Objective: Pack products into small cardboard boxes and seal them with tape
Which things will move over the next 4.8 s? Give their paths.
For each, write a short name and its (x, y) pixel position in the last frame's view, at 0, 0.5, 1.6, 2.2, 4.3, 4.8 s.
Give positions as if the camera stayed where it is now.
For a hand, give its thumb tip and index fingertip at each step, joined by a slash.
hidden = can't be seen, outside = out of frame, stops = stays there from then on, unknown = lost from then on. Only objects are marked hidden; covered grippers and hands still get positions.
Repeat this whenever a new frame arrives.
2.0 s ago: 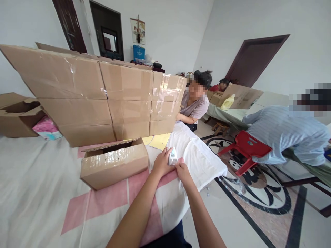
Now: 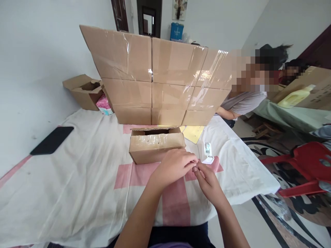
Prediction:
brown cardboard box with taped flaps: (157, 145) (157, 145) (161, 145) (160, 145) (220, 111) hidden
strip of clear tape: (198, 163) (153, 140) (170, 132) (168, 133) hidden hidden
left hand: (195, 163)/(196, 168) (153, 142)/(145, 145) (165, 134)/(163, 131) (164, 134)/(163, 131) (101, 126)/(89, 117) (99, 99)/(74, 95)
right hand: (194, 167)/(195, 176) (189, 143)/(188, 131) (177, 138)/(174, 138) (177, 139)/(173, 139) (228, 101)/(238, 95) (98, 112)/(98, 107)

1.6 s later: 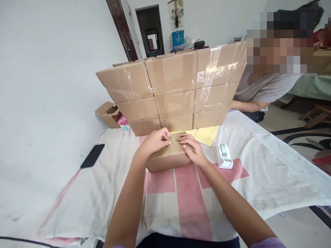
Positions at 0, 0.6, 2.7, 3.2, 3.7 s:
brown cardboard box with taped flaps: (168, 153) (168, 153) (229, 107) hidden hidden
left hand: (171, 142)/(168, 139) (170, 142)/(168, 139) (121, 141)/(112, 135) (119, 119)/(102, 119) (117, 120)/(100, 120)
right hand: (182, 145)/(179, 145) (182, 145)/(179, 146) (235, 96)/(247, 86) (119, 130)/(118, 125) (124, 125)/(124, 127)

